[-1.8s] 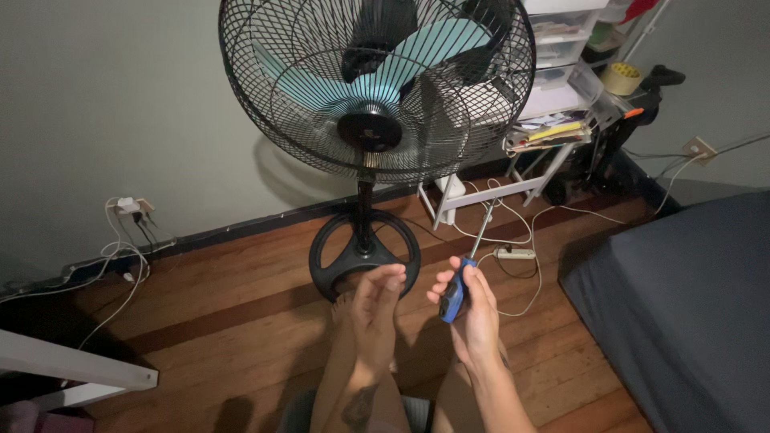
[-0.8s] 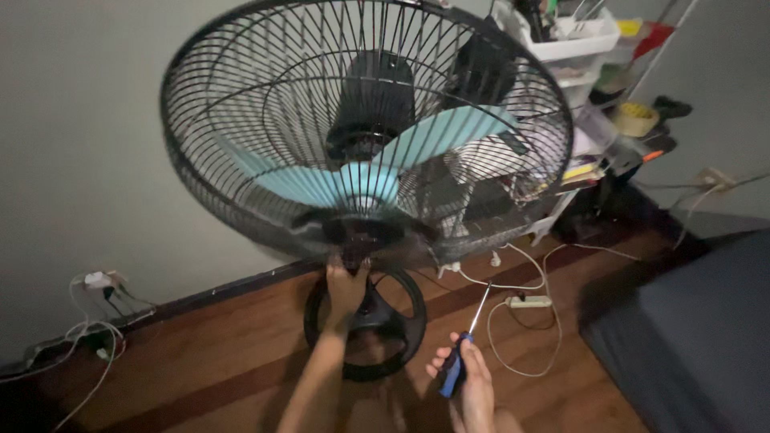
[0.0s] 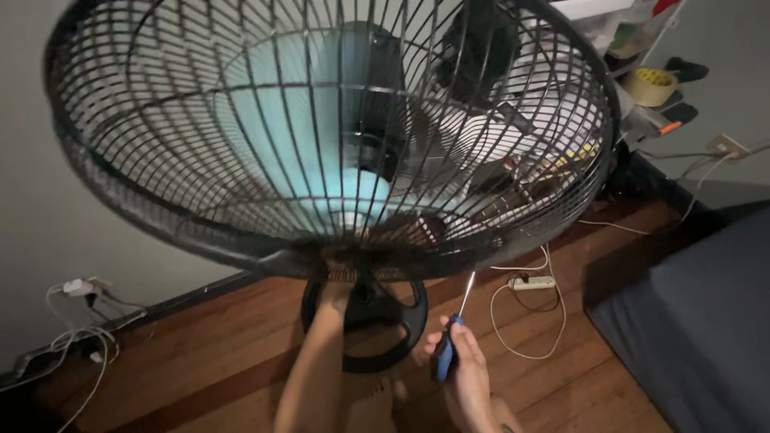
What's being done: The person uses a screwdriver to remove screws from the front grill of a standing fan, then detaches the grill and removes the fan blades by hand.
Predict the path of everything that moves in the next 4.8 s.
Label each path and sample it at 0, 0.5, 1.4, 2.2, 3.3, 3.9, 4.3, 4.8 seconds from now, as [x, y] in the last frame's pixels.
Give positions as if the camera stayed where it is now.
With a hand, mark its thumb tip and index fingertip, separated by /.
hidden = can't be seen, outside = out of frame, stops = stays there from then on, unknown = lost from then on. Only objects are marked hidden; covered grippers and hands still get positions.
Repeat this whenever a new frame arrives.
blue-handled screwdriver: [454, 327] [437, 344] outside outside outside outside outside [611, 318]
left hand: [364, 241]/[356, 233] [369, 281]/[360, 271] outside outside outside outside outside [259, 361]/[243, 331]
right hand: [458, 327]/[444, 320] [445, 344]/[428, 335] outside/[525, 426] outside outside outside outside [581, 307]/[559, 288]

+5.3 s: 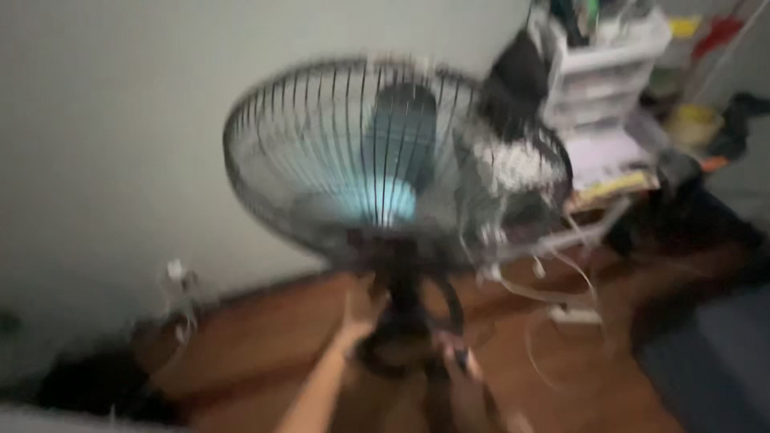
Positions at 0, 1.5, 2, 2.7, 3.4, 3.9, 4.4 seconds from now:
blue-handled screwdriver: [460, 355] [490, 409] outside [618, 365] [577, 360] [561, 365] [555, 369]
white power strip: [575, 316] [575, 316] [575, 316] [575, 316] [571, 364] stops
black plug with cord: [584, 308] [584, 308] [584, 308] [584, 308] [574, 362] [564, 369] [559, 371]
left hand: [388, 281]/[376, 259] [486, 419]/[509, 380] outside [563, 318]/[553, 313] [539, 353]/[538, 347] [557, 371]/[553, 367] [553, 376]/[546, 380]
right hand: [448, 340]/[446, 328] [478, 428]/[477, 413] outside [608, 355]/[611, 357] [569, 355]/[571, 361] [558, 368]/[563, 370] [559, 370]/[562, 370]

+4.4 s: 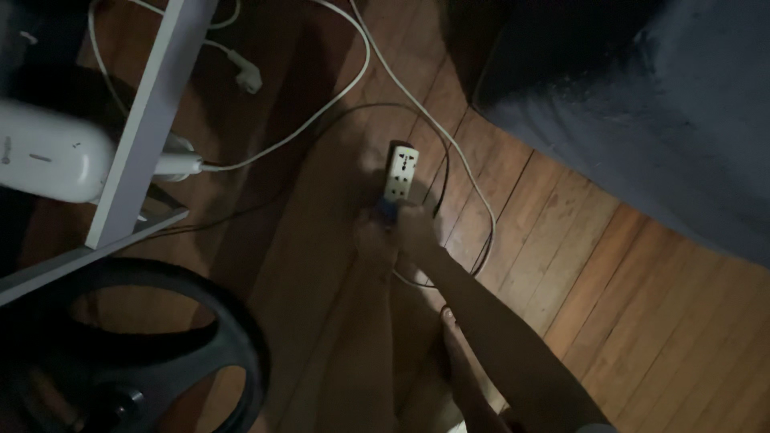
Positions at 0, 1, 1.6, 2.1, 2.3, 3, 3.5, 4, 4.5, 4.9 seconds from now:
blue-handled screwdriver: [387, 212] [381, 295] hidden hidden hidden hidden hidden hidden hidden hidden
white power strip: [398, 183] [414, 191] [414, 191] [414, 191] [414, 191] hidden hidden hidden hidden hidden
left hand: [394, 209]/[392, 213] [368, 299]/[348, 276] outside unknown
right hand: [393, 210]/[396, 204] [364, 305]/[377, 282] unknown

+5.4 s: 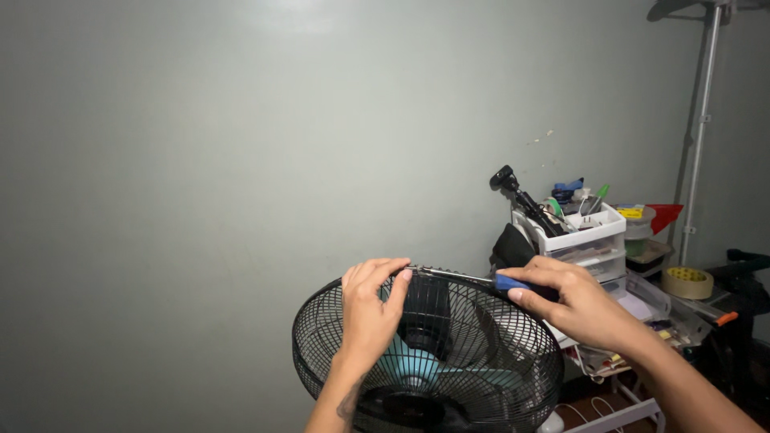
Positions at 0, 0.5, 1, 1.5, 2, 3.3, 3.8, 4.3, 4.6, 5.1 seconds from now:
blue-handled screwdriver: [498, 283] [501, 273] [510, 273] [519, 273] [524, 275] [527, 265] [530, 268] [525, 271] [521, 272] [519, 278]
left hand: [407, 273]/[407, 263] [409, 272]/[408, 263] [423, 284]/[412, 253] [433, 290]/[410, 247] [437, 289]/[412, 255] [418, 318]/[397, 300] [424, 323]/[400, 299] [442, 309]/[407, 271] stops
right hand: [507, 294]/[497, 273] [511, 286]/[512, 271] [515, 275]/[525, 284] [528, 282]/[542, 278] [533, 275]/[542, 277] [541, 284]/[539, 261] [546, 279]/[555, 258] [540, 274]/[554, 273] [533, 287]/[542, 260] [528, 286]/[539, 281]

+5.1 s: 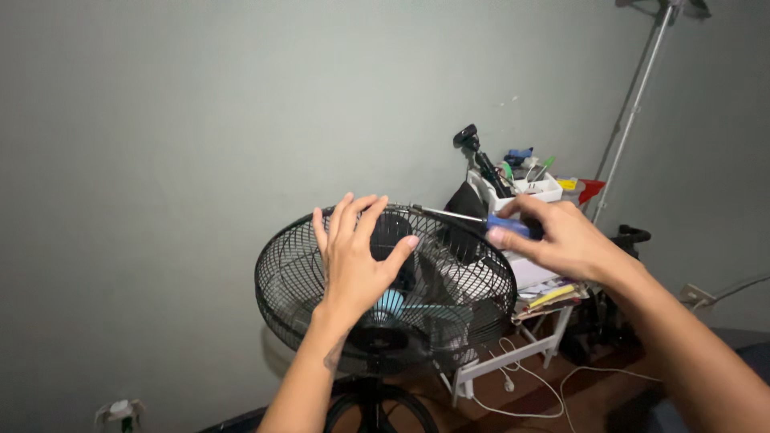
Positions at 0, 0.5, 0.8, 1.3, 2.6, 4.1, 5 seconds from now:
blue-handled screwdriver: [490, 221] [492, 223] [494, 221] [497, 225] [504, 225] [525, 314] [542, 340]
left hand: [414, 240]/[384, 202] [414, 242]/[384, 202] [415, 241]/[385, 202] [419, 243]/[389, 204] [423, 246]/[395, 205] [318, 316]/[255, 270] [249, 338]/[267, 328]
right hand: [498, 229]/[506, 227] [499, 229]/[504, 228] [496, 244]/[510, 220] [498, 239]/[513, 225] [506, 246]/[519, 220] [500, 317]/[517, 299] [524, 325]/[520, 326]

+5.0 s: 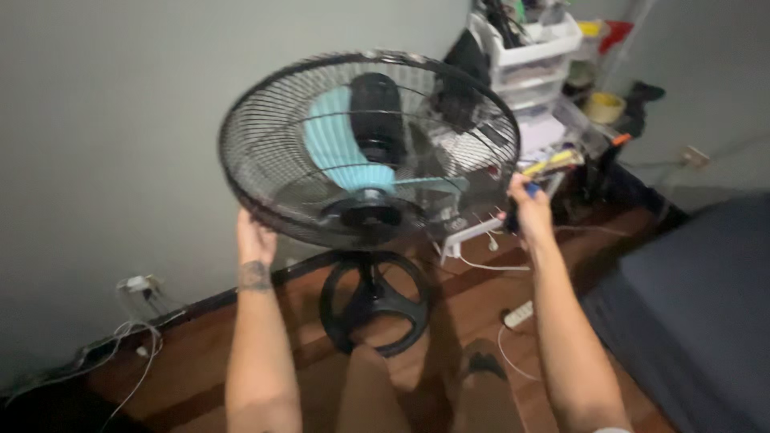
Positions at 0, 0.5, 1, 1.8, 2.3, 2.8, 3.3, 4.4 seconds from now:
blue-handled screwdriver: [531, 189] [529, 191] [603, 157] [505, 106] [504, 60] [495, 69] [497, 71] [494, 76]
left hand: [244, 198]/[260, 189] [240, 201]/[268, 184] [354, 235]/[304, 224] [356, 119]/[330, 101] [341, 94]/[319, 91] [363, 74]/[357, 55] [404, 134]/[364, 48] [404, 127]/[366, 40]
right hand: [515, 176]/[510, 177] [514, 179]/[508, 185] [575, 151]/[583, 161] [497, 121]/[499, 123] [496, 82]/[511, 45] [491, 91]/[499, 59] [494, 92]/[498, 62] [491, 96]/[491, 67]

